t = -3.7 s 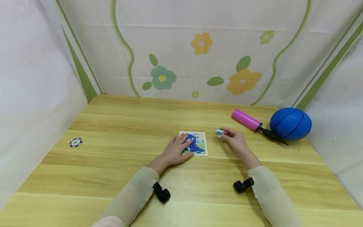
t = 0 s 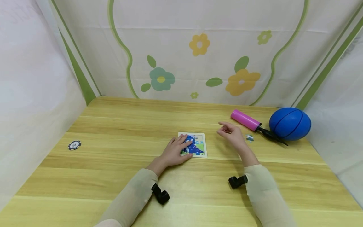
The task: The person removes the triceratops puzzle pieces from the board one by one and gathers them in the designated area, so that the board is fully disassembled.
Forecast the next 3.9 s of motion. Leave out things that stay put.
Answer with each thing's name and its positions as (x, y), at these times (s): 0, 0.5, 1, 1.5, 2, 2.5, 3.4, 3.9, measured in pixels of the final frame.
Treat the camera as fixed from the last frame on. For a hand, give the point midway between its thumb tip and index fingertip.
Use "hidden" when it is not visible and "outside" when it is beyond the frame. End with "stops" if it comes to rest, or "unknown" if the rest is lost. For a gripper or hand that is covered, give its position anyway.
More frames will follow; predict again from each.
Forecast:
right hand: (219, 127) (201, 133) (197, 138) (196, 140) (196, 141) (195, 140) (195, 139) (195, 137)

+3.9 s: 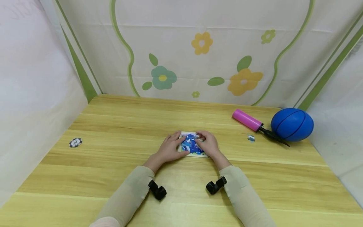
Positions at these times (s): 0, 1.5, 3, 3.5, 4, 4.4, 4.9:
puzzle piece with blue dinosaur frill: (193, 136) (220, 131) (239, 136) stops
right hand: (196, 137) (225, 131) (245, 136) (244, 136) (245, 136) (245, 134) (225, 129)

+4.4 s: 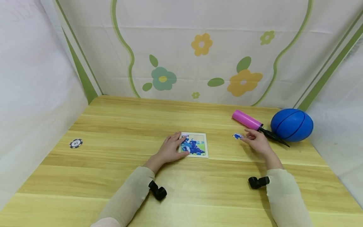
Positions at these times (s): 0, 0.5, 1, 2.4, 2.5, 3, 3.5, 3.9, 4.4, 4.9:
right hand: (245, 134) (225, 129) (204, 130) (189, 140) (189, 141) (188, 141) stops

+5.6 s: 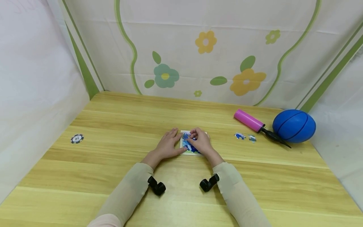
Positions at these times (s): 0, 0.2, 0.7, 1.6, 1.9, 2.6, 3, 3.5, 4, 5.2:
blue and white corner puzzle piece: (186, 136) (186, 136) (186, 135) (194, 132) (204, 129) (229, 128) (229, 132) (226, 135) stops
right hand: (188, 137) (188, 137) (189, 136) (196, 132) (207, 129) (233, 128) (233, 131) (230, 134) (229, 135) (218, 134)

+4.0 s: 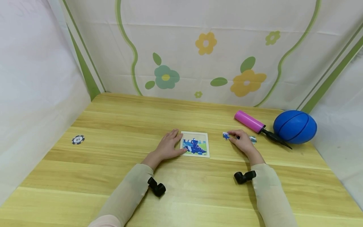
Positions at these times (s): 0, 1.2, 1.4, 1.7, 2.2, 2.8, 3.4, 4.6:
right hand: (230, 136) (219, 134) (211, 140) (205, 145) stops

